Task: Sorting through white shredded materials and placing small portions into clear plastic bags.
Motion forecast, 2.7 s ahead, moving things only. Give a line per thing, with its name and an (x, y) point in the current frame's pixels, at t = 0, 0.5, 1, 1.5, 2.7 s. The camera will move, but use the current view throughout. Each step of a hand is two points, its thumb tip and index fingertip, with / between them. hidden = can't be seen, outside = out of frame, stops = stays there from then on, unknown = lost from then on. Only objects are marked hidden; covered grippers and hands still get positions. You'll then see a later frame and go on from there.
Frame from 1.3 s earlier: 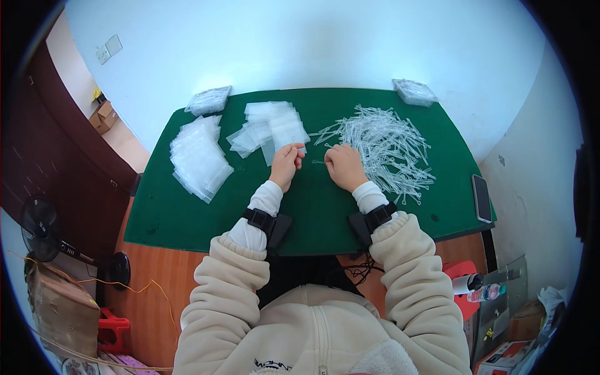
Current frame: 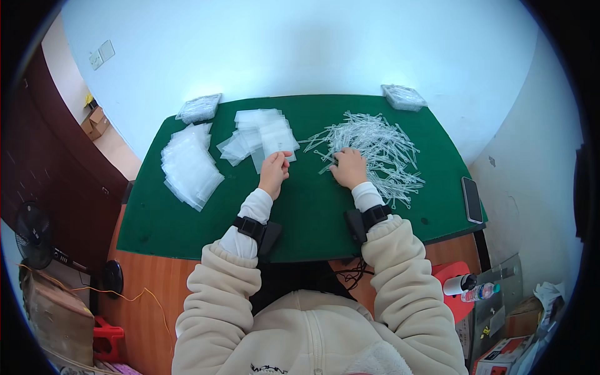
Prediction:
small bunch of clear plastic sticks: (278, 154) (280, 154) (279, 154) (302, 168) (279, 154)
single clear plastic stick: (328, 167) (317, 166) (302, 163) (308, 165) (279, 154)
left hand: (281, 152)/(291, 154) (284, 153)/(293, 155) (281, 153)/(291, 155) (304, 164)/(312, 169) (282, 152)/(290, 156)
right hand: (336, 163)/(336, 156) (323, 171)/(322, 171) (317, 164)/(316, 163) (315, 164)/(312, 159) (319, 171)/(319, 170)

